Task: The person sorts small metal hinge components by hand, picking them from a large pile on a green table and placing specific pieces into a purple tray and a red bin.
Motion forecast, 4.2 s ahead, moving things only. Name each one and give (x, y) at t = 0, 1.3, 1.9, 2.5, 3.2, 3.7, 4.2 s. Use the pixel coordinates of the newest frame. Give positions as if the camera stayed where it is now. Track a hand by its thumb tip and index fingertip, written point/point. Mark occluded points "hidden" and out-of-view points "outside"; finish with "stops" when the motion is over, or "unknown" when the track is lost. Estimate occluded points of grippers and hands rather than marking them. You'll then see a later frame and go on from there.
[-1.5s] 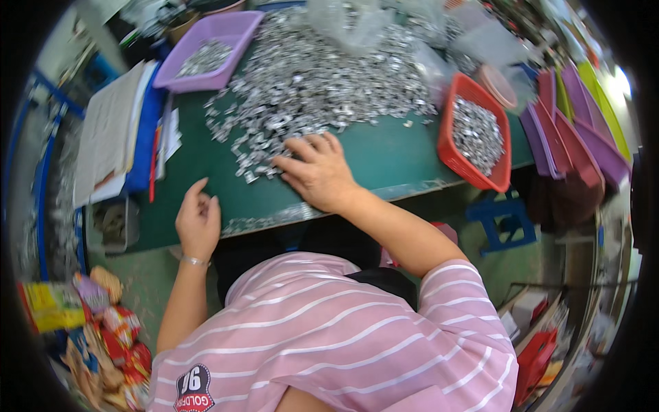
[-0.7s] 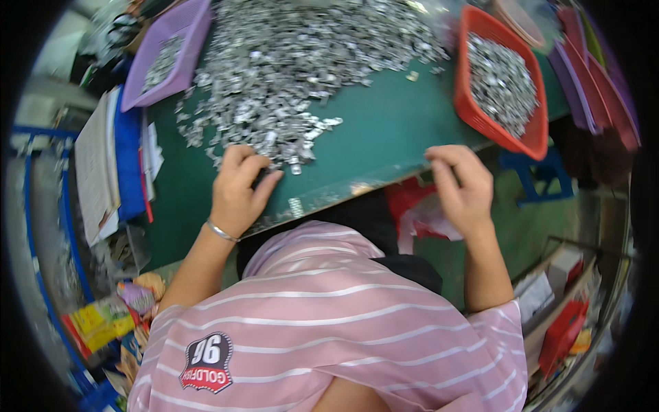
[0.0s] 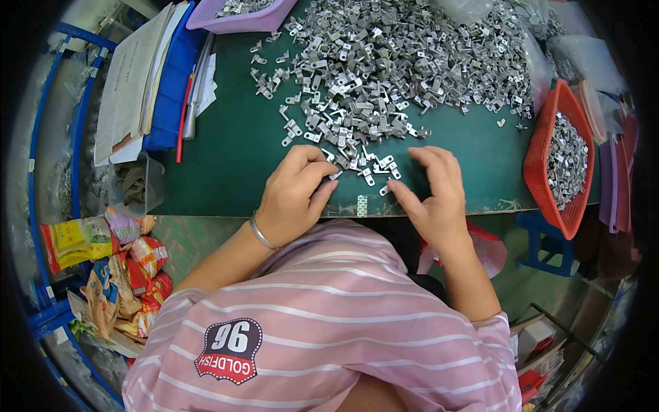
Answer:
small metal hinge piece: (336, 175) (352, 201) (353, 205) stops
small metal hinge piece: (385, 190) (376, 193) (371, 196) (365, 200) stops
small metal hinge piece: hidden hidden (357, 170) (368, 178) stops
small metal hinge piece: hidden hidden hidden (399, 168) (399, 163) (391, 188) hidden
left hand: (330, 182)/(332, 170) (343, 206)/(344, 195) (350, 213)/(347, 197) stops
right hand: (397, 181)/(413, 154) (385, 203)/(391, 195) (364, 178)/(377, 175) (397, 201)/(405, 175) (407, 175)/(410, 169) (402, 195)/(403, 192) (405, 176)/(405, 177)

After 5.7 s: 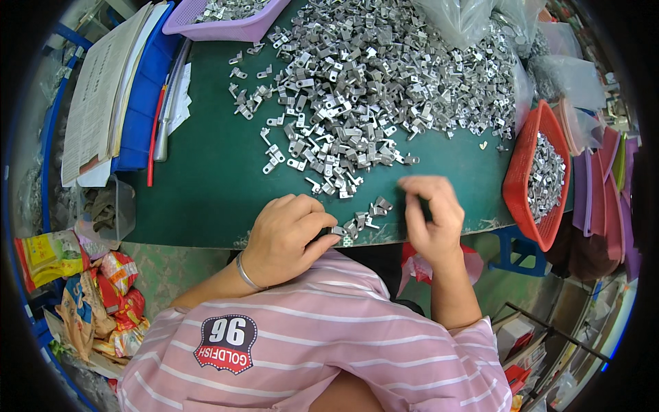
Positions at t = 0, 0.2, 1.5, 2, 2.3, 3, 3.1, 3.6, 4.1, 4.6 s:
small metal hinge piece: (411, 160) (409, 159) (412, 169) (411, 179) (386, 153) (400, 199) (402, 197) (402, 197) hidden hidden
small metal hinge piece: hidden hidden (402, 214) (208, 19) hidden hidden hidden hidden hidden hidden
small metal hinge piece: hidden hidden hidden hidden hidden (402, 157) (402, 157) (417, 165) (394, 194) hidden
small metal hinge piece: hidden hidden hidden hidden hidden hidden hidden (383, 163) (383, 163) (398, 172)
left hand: (332, 239)/(330, 224) (333, 238)/(330, 223) (382, 216)/(381, 213) (222, 10)/(222, 5) (333, 188)/(342, 178) (327, 188)/(335, 176) stops
right hand: (414, 191)/(410, 180) (416, 164)/(419, 153) (419, 172)/(418, 172) (414, 183)/(410, 183) (394, 160)/(398, 153) (411, 196)/(408, 189) (410, 176)/(406, 165) (423, 160)/(413, 151) (396, 186)/(397, 177) (407, 179)/(405, 169)

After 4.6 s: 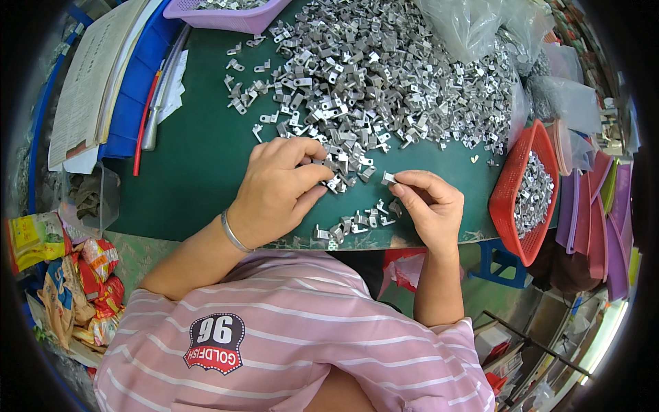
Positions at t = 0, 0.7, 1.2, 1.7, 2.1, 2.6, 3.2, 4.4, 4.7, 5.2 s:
small metal hinge piece: (388, 179) (371, 188) hidden hidden hidden hidden hidden hidden hidden hidden
small metal hinge piece: hidden hidden (367, 177) (376, 194) hidden hidden hidden hidden hidden hidden
small metal hinge piece: hidden hidden (340, 183) (319, 216) (306, 218) (306, 218) (306, 218) (306, 218) (306, 218) hidden
small metal hinge piece: hidden hidden hidden hidden hidden (353, 180) (330, 188) (347, 194) (349, 200) hidden
small metal hinge piece: hidden hidden hidden hidden hidden hidden hidden (297, 199) (298, 201) (298, 215)
left hand: (315, 193)/(326, 180) (321, 197)/(334, 175) (325, 193)/(330, 183) (312, 211)/(313, 205) (295, 168)/(296, 162) (240, 6)/(239, 0) (285, 226)/(287, 214) (285, 203)/(285, 200) (287, 209)/(285, 207) (288, 191)/(291, 174)
right hand: (397, 187)/(396, 177) (387, 183)/(375, 177) (378, 183)/(375, 177) (386, 198)/(384, 193) (343, 191)/(341, 185) (364, 179)/(361, 175) (340, 198)/(344, 191) (358, 192)/(352, 185) (360, 199)/(354, 192) (331, 189)/(336, 186)

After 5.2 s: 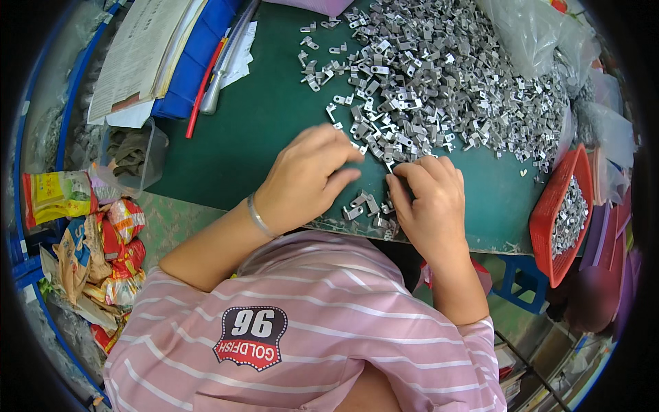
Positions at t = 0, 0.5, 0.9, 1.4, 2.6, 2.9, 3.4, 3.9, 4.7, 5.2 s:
small metal hinge piece: (390, 167) (415, 190) (409, 209) hidden hidden hidden hidden hidden hidden hidden
small metal hinge piece: hidden (371, 166) (376, 183) hidden hidden hidden hidden hidden hidden hidden
small metal hinge piece: hidden hidden hidden hidden hidden hidden (437, 162) (438, 160) (445, 188) hidden
small metal hinge piece: hidden hidden hidden hidden hidden (414, 167) (417, 176) (417, 176) (417, 176) (440, 181)
left hand: (352, 175)/(358, 158) (363, 168)/(370, 156) (361, 180)/(367, 171) (365, 238)/(379, 188) stops
right hand: (393, 179)/(399, 177) (427, 196)/(430, 192) (423, 212)/(426, 208) (438, 165)/(440, 164) (450, 196)/(450, 193) (420, 172)/(425, 160) (447, 167)/(448, 162) (449, 168)/(453, 163) (451, 195)/(451, 193) (439, 182)/(439, 172)

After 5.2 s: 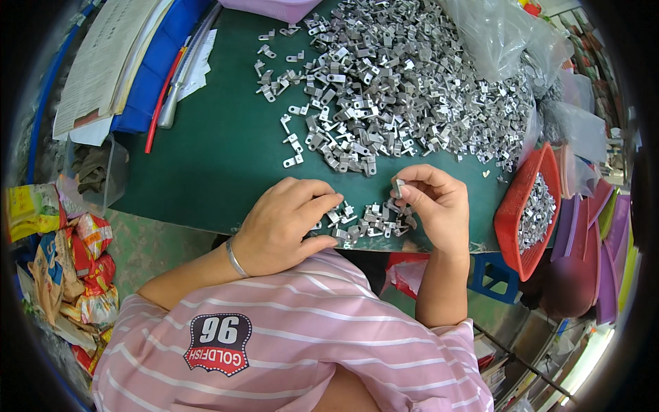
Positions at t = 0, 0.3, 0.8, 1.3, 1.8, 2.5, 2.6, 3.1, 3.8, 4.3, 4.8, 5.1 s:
small metal hinge piece: (398, 187) (405, 197) (339, 197) hidden hidden hidden hidden hidden hidden hidden hidden hidden
small metal hinge piece: hidden hidden hidden (368, 170) (366, 191) hidden hidden hidden hidden hidden hidden hidden
small metal hinge piece: hidden hidden hidden hidden hidden (365, 186) (353, 197) hidden hidden hidden hidden hidden
small metal hinge piece: hidden hidden hidden hidden hidden hidden hidden (352, 186) (370, 203) hidden hidden hidden
small metal hinge piece: hidden hidden hidden hidden hidden hidden hidden hidden hidden (357, 170) (361, 173) (364, 198)
left hand: (324, 243)/(338, 199) (324, 242)/(338, 199) (337, 215)/(338, 185) outside (356, 215)/(360, 180) (330, 234)/(333, 196) (331, 237)/(334, 193) (333, 242)/(338, 195) stops
right hand: (398, 188)/(397, 178) (405, 195)/(403, 181) (363, 198)/(368, 183) (379, 177)/(384, 170) (371, 202)/(377, 195) (376, 191)/(381, 187) (369, 201)/(371, 197) (356, 193)/(362, 184) (381, 199)/(378, 190) (369, 178)/(373, 174) (370, 181)/(372, 173) (377, 201)/(374, 192)

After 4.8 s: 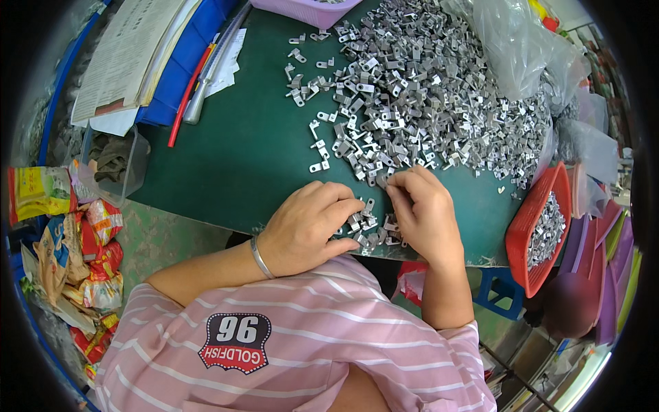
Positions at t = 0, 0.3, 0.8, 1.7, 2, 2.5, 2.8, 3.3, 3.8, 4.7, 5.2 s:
small metal hinge piece: (382, 181) (384, 207) hidden hidden hidden hidden hidden hidden hidden hidden hidden
small metal hinge piece: hidden hidden (416, 159) (367, 215) (365, 113) hidden hidden hidden hidden hidden hidden
small metal hinge piece: hidden hidden hidden hidden hidden hidden hidden hidden (413, 175) (401, 190) (385, 219)
left hand: (348, 245)/(361, 205) (348, 245)/(359, 206) (348, 245)/(360, 206) (364, 228)/(366, 200) (354, 106)/(356, 97) (387, 95)/(385, 77) (346, 15)/(353, 14) (368, 166)/(379, 155) (345, 240)/(349, 194) (345, 243)/(355, 197) (344, 241)/(354, 198)
right hand: (390, 190)/(393, 182) (397, 210)/(395, 201) (412, 172)/(421, 160) (379, 215)/(384, 202) (410, 164)/(420, 158) (417, 160)/(422, 157) (431, 164)/(435, 158) (412, 171)/(422, 168) (418, 176)/(420, 167) (402, 197)/(403, 185) (404, 214)/(402, 204)

